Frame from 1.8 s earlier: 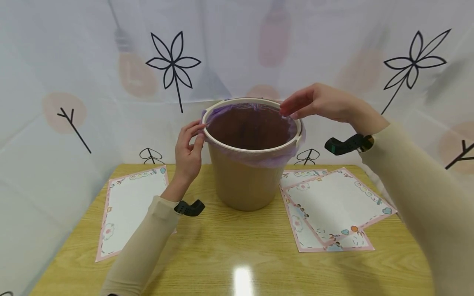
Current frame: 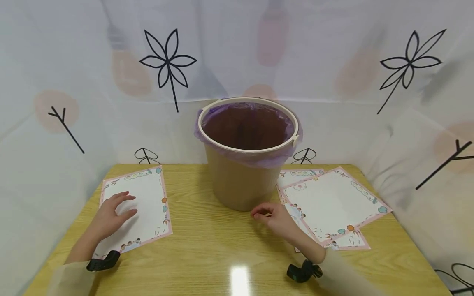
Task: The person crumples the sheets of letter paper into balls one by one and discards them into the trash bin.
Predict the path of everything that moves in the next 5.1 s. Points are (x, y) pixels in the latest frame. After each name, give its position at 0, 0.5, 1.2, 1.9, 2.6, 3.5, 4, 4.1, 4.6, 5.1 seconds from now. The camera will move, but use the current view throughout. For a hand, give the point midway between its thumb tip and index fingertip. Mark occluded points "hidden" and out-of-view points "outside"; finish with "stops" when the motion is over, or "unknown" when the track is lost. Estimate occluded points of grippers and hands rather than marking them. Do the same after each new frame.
white letter paper with pink border: (137, 210) (144, 207) (159, 209) (176, 206) (184, 200) (189, 198) (189, 198) (190, 200) (194, 203) (196, 202)
left hand: (143, 206) (156, 214) (172, 215) (192, 205) (184, 190) (158, 177) (159, 175) (160, 177) (169, 181) (169, 177)
right hand: (259, 216) (230, 221) (204, 215) (202, 215) (216, 206) (228, 202) (229, 203) (229, 203) (226, 202) (227, 200)

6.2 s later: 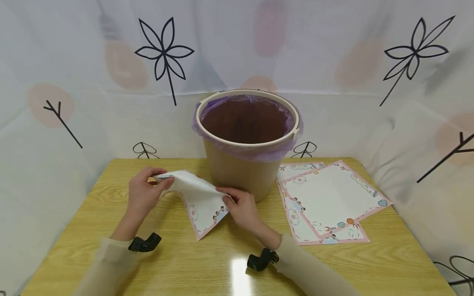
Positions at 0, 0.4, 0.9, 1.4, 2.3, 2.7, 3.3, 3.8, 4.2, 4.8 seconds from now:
white letter paper with pink border: (196, 196) (194, 194) (193, 197) (194, 194) (202, 203) (202, 206) (200, 202) (198, 204) (198, 201) (200, 198)
left hand: (175, 177) (172, 176) (174, 174) (176, 174) (186, 185) (192, 188) (191, 182) (192, 178) (193, 179) (195, 184)
right hand: (226, 194) (219, 200) (213, 205) (216, 202) (227, 195) (225, 196) (216, 202) (209, 202) (207, 200) (208, 193)

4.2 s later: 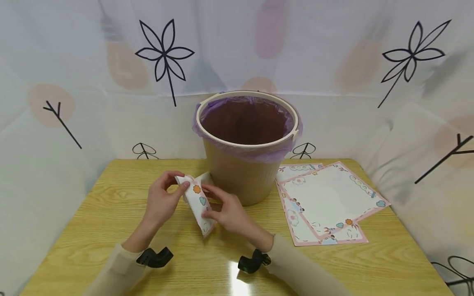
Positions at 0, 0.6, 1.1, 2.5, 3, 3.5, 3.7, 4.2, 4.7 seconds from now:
white letter paper with pink border: (198, 201) (200, 198) (202, 206) (206, 210) (210, 212) (212, 212) (209, 212) (207, 209) (203, 204)
left hand: (193, 180) (195, 185) (201, 188) (201, 187) (212, 203) (213, 202) (210, 202) (210, 200) (204, 195)
right hand: (207, 201) (208, 194) (210, 201) (212, 201) (216, 196) (217, 201) stops

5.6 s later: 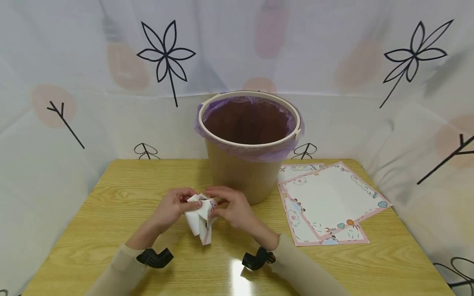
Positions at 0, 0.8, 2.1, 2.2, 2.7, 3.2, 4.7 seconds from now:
white letter paper with pink border: (201, 215) (201, 215) (209, 209) (208, 208) (206, 199) (204, 197) (208, 207)
left hand: (208, 204) (209, 191) (210, 215) (212, 212) (213, 199) (212, 192) (205, 208)

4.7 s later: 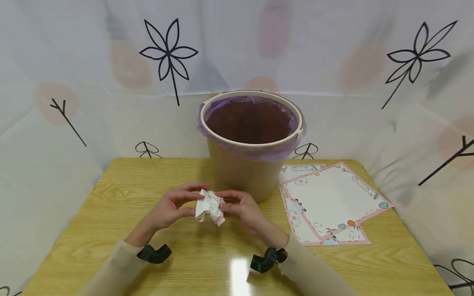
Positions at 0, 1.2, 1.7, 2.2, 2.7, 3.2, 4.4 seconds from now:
white letter paper with pink border: (210, 206) (212, 208) (212, 213) (213, 208) (214, 207) (221, 209) (289, 180)
left hand: (207, 207) (219, 205) (219, 212) (219, 207) (221, 206) (223, 204) (201, 138)
right hand: (223, 202) (222, 204) (223, 210) (222, 205) (222, 208) (228, 208) (298, 179)

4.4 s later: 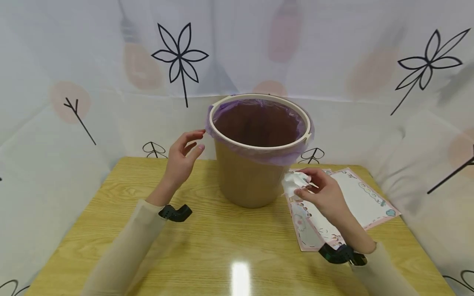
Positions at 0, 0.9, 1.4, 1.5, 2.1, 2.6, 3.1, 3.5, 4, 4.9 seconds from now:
white letter paper with pink border: (295, 184) (331, 150) (335, 129) (336, 122) (304, 99) (277, 103) (267, 105) (256, 112) (257, 118) hidden
left hand: (209, 139) (222, 122) stops
right hand: (305, 183) (340, 148) (346, 124) (344, 118) (311, 97) (282, 99) (271, 102) (262, 111) (262, 116) (268, 103)

